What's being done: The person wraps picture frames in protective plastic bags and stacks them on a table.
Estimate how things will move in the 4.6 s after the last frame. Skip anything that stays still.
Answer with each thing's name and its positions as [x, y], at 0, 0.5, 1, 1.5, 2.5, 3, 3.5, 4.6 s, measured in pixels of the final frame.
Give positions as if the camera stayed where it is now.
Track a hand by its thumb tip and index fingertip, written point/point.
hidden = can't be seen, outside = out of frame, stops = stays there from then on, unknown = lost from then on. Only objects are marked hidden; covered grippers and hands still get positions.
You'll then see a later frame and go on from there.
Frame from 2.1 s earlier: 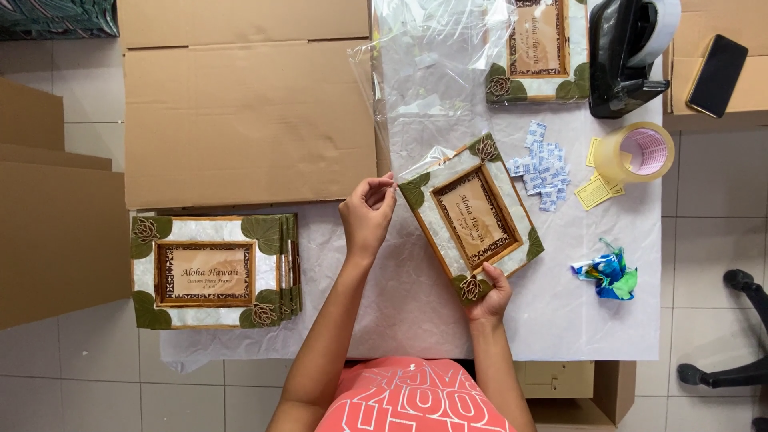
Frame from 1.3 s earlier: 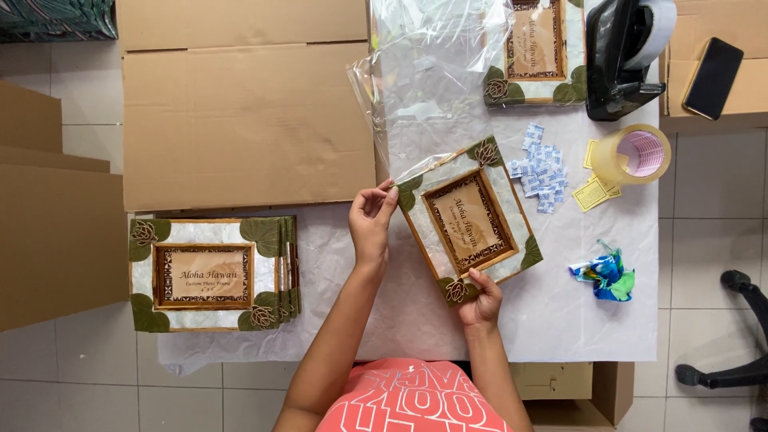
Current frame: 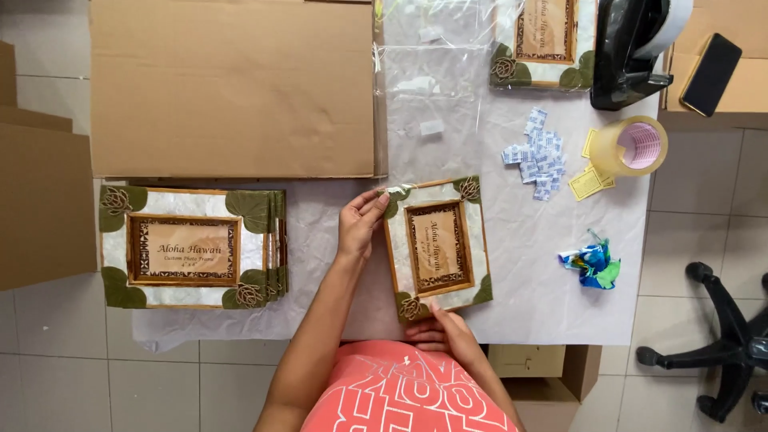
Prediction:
picture frame with green leaf corners: [437, 247] [433, 251] [436, 252] [437, 255] [433, 261] [428, 272] [424, 278] [410, 275]
clear plastic bag: [430, 118] [429, 118] [438, 127] [442, 134] [445, 134] [452, 145] [464, 158] [447, 152]
left hand: [386, 198]/[381, 191] [387, 194]/[381, 186] [395, 206]/[386, 187] [398, 210]/[387, 197] [399, 211]/[395, 203] [402, 222]/[396, 208] [402, 226]/[388, 204] [364, 184]/[388, 184]
right hand: [433, 305]/[419, 321] [425, 202]/[415, 190] [385, 214]/[379, 191] [399, 190]/[389, 194] [396, 199]/[389, 196] [392, 211]/[383, 202] [395, 218]/[385, 209] [374, 208]/[369, 198]

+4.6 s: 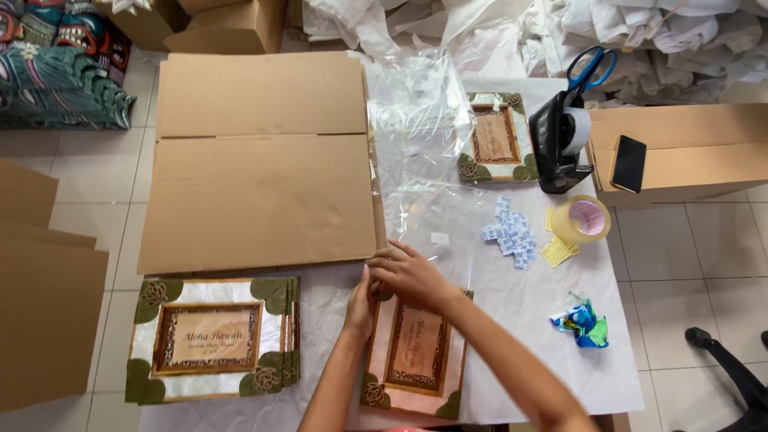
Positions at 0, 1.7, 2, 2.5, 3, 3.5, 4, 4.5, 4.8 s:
picture frame with green leaf corners: [416, 348] [435, 326] [427, 324] [432, 331] [431, 341] [434, 348] stops
left hand: [367, 269]/[388, 268] [392, 279]/[401, 281] [389, 276]/[396, 276] [389, 284]/[396, 284] [392, 279]/[394, 281] [396, 280]/[398, 283] [391, 276]/[395, 284] [381, 276]/[398, 276] [387, 281]/[394, 275]

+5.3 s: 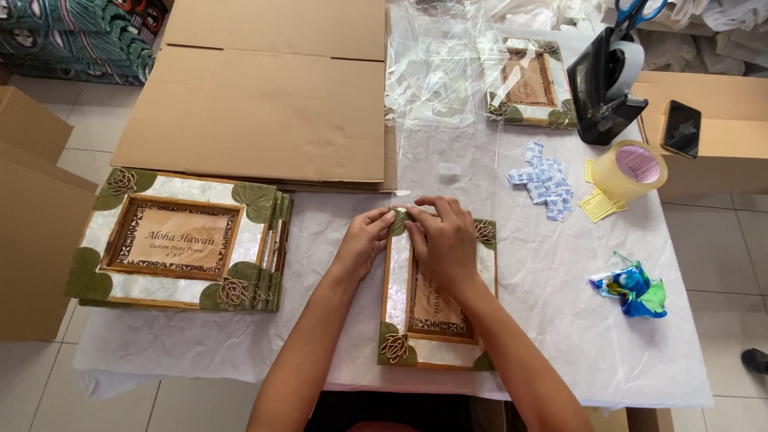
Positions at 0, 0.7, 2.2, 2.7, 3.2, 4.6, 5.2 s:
picture frame with green leaf corners: [438, 288] [438, 289] [441, 295] [470, 265] [475, 277] stops
clear plastic bag: [446, 170] [443, 170] [447, 173] [538, 130] [585, 130] [569, 168] [524, 206]
left hand: [395, 212]/[401, 209] [396, 214]/[397, 210] [401, 213]/[392, 212] [422, 200]/[421, 180] [417, 234]/[417, 209] [408, 259]/[408, 229] [400, 273]/[406, 249]
right hand: [407, 223]/[409, 209] [405, 215]/[403, 214] [414, 241]/[408, 222] [573, 220]/[563, 203] [573, 264]/[568, 240] [558, 276]/[564, 250] [533, 289]/[530, 274]

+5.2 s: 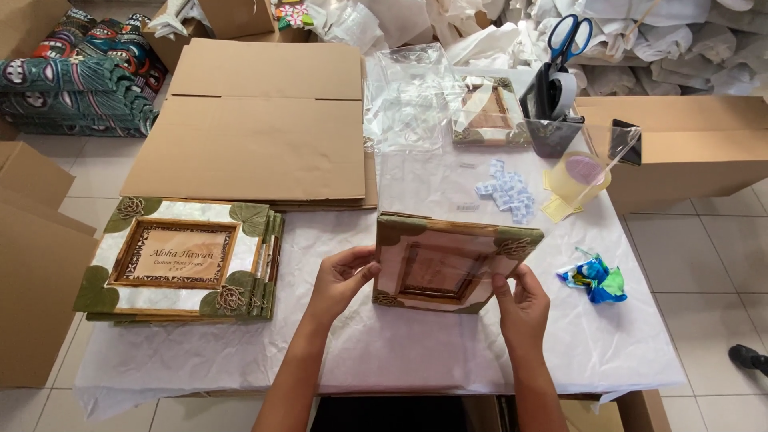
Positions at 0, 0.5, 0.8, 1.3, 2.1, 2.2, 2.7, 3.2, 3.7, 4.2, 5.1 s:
picture frame with green leaf corners: [446, 266] [446, 266] [445, 271] [444, 267] [440, 241] [435, 242] [434, 246] [430, 248] [427, 251] [433, 246] [433, 237]
clear plastic bag: [480, 202] [473, 212] [459, 230] [457, 232] [444, 209] [439, 212] [435, 223] [429, 232] [425, 240] [431, 236] [433, 232]
left hand: [379, 268]/[384, 249] [378, 274]/[386, 259] [376, 280]/[385, 271] [375, 289]/[382, 281] [410, 255]/[401, 259] [420, 253]/[408, 261] [418, 254]/[407, 264] [422, 257]/[414, 265] [401, 330]/[388, 249] [406, 314]/[397, 254] [407, 298]/[399, 254]
right hand: [496, 274]/[495, 263] [490, 283]/[489, 276] [487, 292]/[486, 288] [479, 299]/[480, 288] [475, 281]/[480, 270] [473, 287]/[485, 266] [459, 314]/[486, 266] [463, 307]/[485, 271] [457, 314]/[477, 268] [462, 309]/[483, 278] [464, 297]/[484, 278]

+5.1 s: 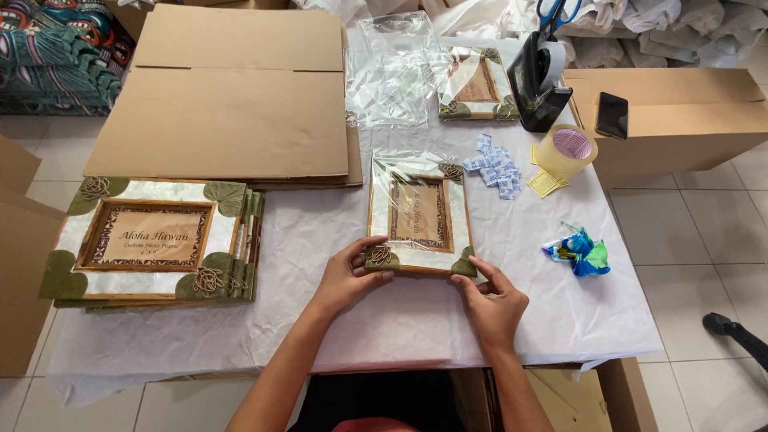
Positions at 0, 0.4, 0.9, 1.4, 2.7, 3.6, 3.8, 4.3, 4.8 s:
picture frame with green leaf corners: [419, 215] [418, 215] [421, 216] [422, 215] [454, 220] [332, 242] [246, 234] [314, 191] [388, 189]
clear plastic bag: [419, 210] [417, 208] [421, 213] [422, 213] [454, 220] [332, 242] [246, 234] [314, 191] [388, 189]
left hand: [393, 277]/[385, 233] [391, 271]/[385, 233] [394, 270]/[387, 237] [394, 268]/[389, 242] [340, 238]/[360, 238] [256, 279]/[282, 262] [126, 306]/[132, 280] [99, 308]/[84, 282] [309, 237]/[289, 219]
right hand: [451, 275]/[471, 255] [447, 278]/[465, 246] [457, 278]/[469, 261] [457, 277]/[469, 266] [504, 274]/[515, 256] [403, 258]/[395, 250] [329, 239]/[319, 229] [377, 201]/[367, 202] [465, 163]/[458, 177]

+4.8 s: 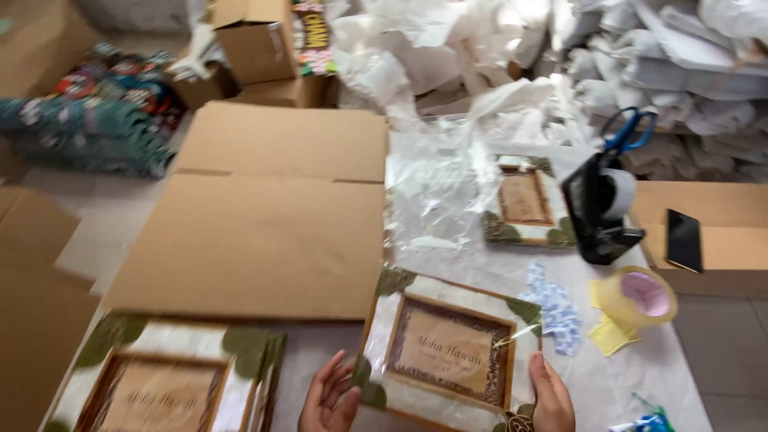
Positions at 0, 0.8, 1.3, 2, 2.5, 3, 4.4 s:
picture frame with green leaf corners: [450, 352] [571, 209] [566, 210] stops
clear plastic bag: [450, 352] [571, 209] [566, 210] stops
left hand: [356, 390]/[339, 357] [470, 236]/[471, 211] [461, 252]/[460, 230] [439, 342]/[448, 316] outside outside outside
right hand: [544, 345]/[531, 347] [592, 256]/[582, 265] [580, 246]/[574, 254] [528, 370]/[552, 330] outside [433, 399]/[438, 351] outside

